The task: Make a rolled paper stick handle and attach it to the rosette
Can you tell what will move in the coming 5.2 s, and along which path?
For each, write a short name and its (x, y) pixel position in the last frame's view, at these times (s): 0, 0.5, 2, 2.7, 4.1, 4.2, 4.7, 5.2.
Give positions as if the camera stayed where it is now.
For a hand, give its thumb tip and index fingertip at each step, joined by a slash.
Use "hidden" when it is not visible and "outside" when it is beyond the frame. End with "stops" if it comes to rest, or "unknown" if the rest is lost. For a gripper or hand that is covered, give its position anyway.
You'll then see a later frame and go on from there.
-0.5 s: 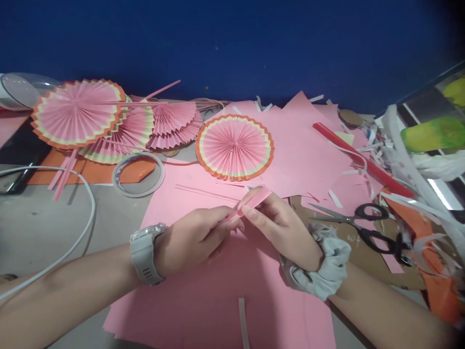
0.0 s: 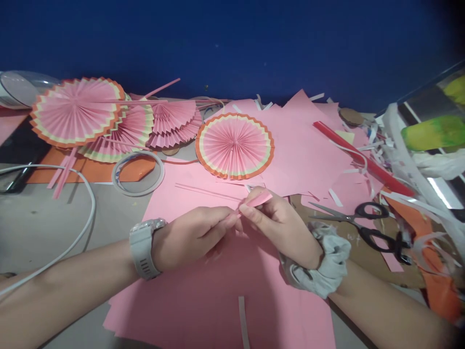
left hand: (236, 217)/(238, 237) (241, 218)/(228, 240) (241, 211)/(231, 234) (238, 208)/(235, 232) (241, 218)/(229, 238) (238, 214)/(230, 236) (239, 216)/(229, 237) (241, 221)/(227, 239)
right hand: (238, 210)/(245, 216) (243, 201)/(245, 210) (243, 198)/(248, 212) (247, 198)/(248, 215) (240, 210)/(244, 229) (242, 209)/(244, 230) (242, 209)/(241, 230) (236, 215)/(240, 226)

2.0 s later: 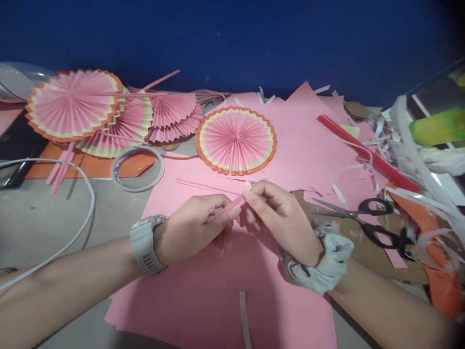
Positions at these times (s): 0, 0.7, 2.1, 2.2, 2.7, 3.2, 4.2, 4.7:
folded pink paper strip: (230, 208) (230, 206) (237, 208) (237, 208) (237, 207) (237, 210) (239, 212) (237, 207)
left hand: (243, 207)/(232, 230) (240, 203)/(236, 227) (242, 213)/(230, 234) (240, 210)/(232, 232) (241, 211)/(230, 233) (243, 216)/(228, 235) (240, 222)/(231, 236) (242, 216)/(231, 233)
right hand: (245, 193)/(250, 208) (249, 193)/(249, 210) (242, 205)/(246, 224) (243, 205)/(246, 225) (243, 204)/(242, 225) (237, 211)/(241, 222) (235, 215)/(257, 224) (243, 200)/(252, 221)

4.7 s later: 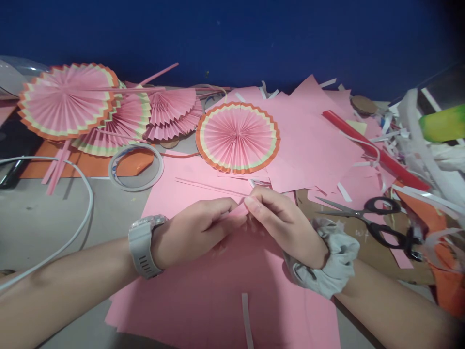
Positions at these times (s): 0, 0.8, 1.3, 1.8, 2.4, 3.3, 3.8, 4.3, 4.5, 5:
folded pink paper strip: (239, 207) (240, 209) (243, 206) (242, 207) (248, 209) (248, 204) (252, 201) (258, 199) (260, 198) (263, 207)
left hand: (244, 216)/(232, 234) (245, 216)/(235, 235) (245, 213)/(237, 231) (246, 213)/(235, 232) (247, 217)/(238, 234) (244, 214)/(233, 236) (245, 215)/(236, 235) (246, 216)/(233, 234) (246, 216)/(233, 234) (246, 216)/(238, 243)
right hand: (245, 200)/(254, 221) (255, 191)/(266, 217) (252, 194)/(265, 226) (241, 207)/(259, 230) (241, 208)/(255, 231) (242, 204)/(258, 232) (244, 199)/(256, 224) (245, 198)/(260, 227) (247, 199)/(262, 229) (239, 210)/(249, 230)

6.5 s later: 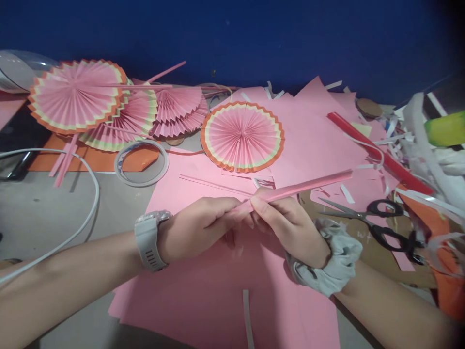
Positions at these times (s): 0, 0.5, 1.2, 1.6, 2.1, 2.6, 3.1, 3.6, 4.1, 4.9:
folded pink paper strip: (276, 195) (280, 191) (291, 196) (291, 196) (284, 192) (286, 195) (280, 200) (288, 185) (290, 185) (297, 182)
left hand: (247, 209)/(249, 235) (247, 208)/(243, 230) (249, 215)/(245, 240) (252, 217)/(242, 239) (250, 215)/(240, 237) (252, 217)/(242, 236) (256, 228)/(239, 243) (257, 226)/(241, 236) (254, 219)/(244, 239) (252, 217)/(249, 232)
right hand: (252, 197)/(265, 228) (248, 199)/(254, 223) (249, 209)/(253, 228) (247, 205)/(249, 224) (252, 196)/(258, 224) (253, 197)/(260, 224) (257, 206)/(277, 238) (263, 191)/(280, 224) (249, 204)/(258, 229) (252, 197)/(256, 224)

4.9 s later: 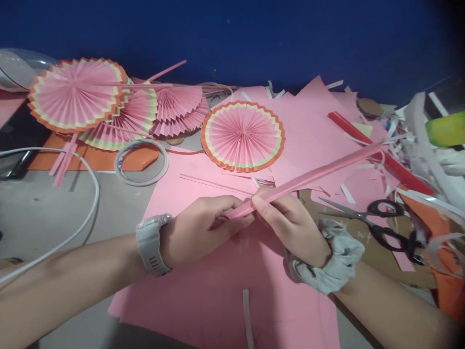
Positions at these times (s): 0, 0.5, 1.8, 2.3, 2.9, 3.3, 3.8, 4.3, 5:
folded pink paper strip: (298, 181) (306, 182) (319, 183) (334, 191) (325, 198) (352, 180) (314, 191) (282, 200) (249, 226)
left hand: (252, 217)/(249, 231) (248, 210)/(244, 235) (253, 214)/(246, 233) (244, 211)/(251, 227) (251, 215)/(243, 240) (248, 209)/(236, 229) (253, 226)/(234, 237) (259, 236)/(236, 250) (258, 248)/(239, 258)
right hand: (252, 196)/(256, 224) (249, 198)/(264, 227) (250, 200)/(256, 222) (260, 194)/(268, 222) (249, 213)/(249, 234) (276, 181)/(288, 207) (250, 205)/(254, 227) (248, 215)/(253, 235) (263, 195)/(270, 217)

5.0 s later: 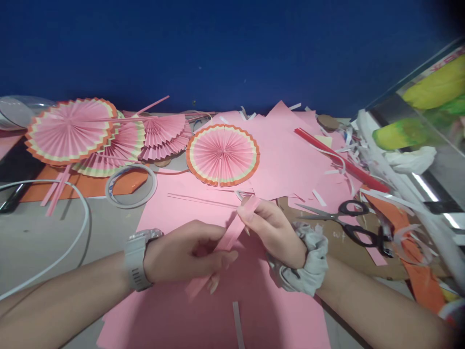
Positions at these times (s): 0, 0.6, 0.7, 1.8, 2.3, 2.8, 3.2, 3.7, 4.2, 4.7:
folded pink paper strip: (229, 238) (222, 242) (220, 247) (217, 240) (228, 244) (221, 230) (222, 222) (221, 223) (224, 231) (226, 227)
left hand: (238, 258)/(223, 270) (238, 247)/(224, 264) (238, 245)/(225, 261) (230, 224)/(234, 251) (227, 252)/(222, 261) (222, 219)/(226, 245) (225, 219)/(223, 241) (227, 219)/(225, 249) (231, 223)/(229, 244) (232, 228)/(225, 247)
right hand: (238, 208)/(248, 227) (243, 210)/(245, 232) (230, 224)/(233, 244) (231, 222)/(237, 245) (230, 218)/(232, 225) (230, 222)/(226, 227) (226, 222)/(225, 220) (225, 224)/(227, 221) (225, 229)/(226, 227) (228, 222)/(232, 221)

